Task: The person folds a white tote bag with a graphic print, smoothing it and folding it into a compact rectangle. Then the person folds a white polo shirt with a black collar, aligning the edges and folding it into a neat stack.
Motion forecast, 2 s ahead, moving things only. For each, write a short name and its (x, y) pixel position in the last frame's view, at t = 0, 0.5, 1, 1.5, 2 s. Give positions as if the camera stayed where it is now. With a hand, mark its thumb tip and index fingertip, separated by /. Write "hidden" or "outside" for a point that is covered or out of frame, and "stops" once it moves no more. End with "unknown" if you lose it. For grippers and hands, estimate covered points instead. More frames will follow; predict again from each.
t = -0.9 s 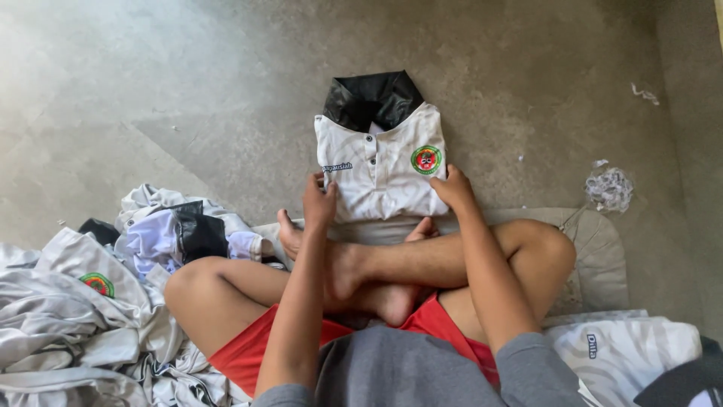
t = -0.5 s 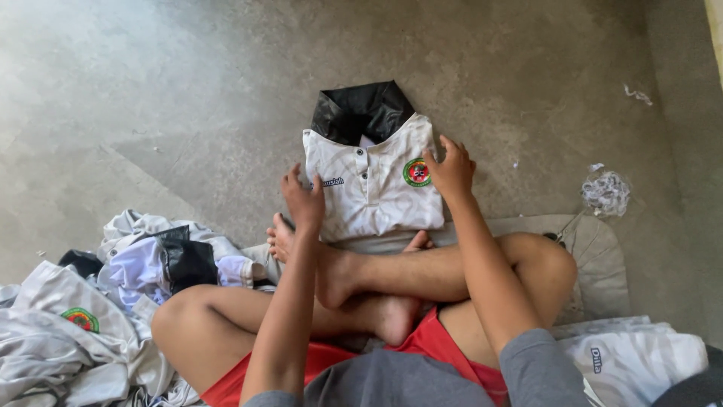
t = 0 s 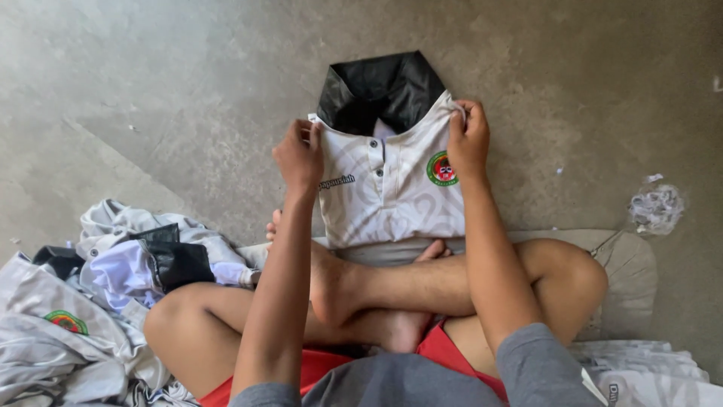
left hand: (316, 122)/(313, 129) (332, 158)/(309, 151) (342, 238)/(324, 232) (340, 235)/(317, 219) (364, 197)/(350, 166)
right hand: (458, 113)/(457, 104) (444, 133)/(465, 103) (436, 213)/(463, 185) (440, 210)/(467, 184) (409, 207)/(418, 177)

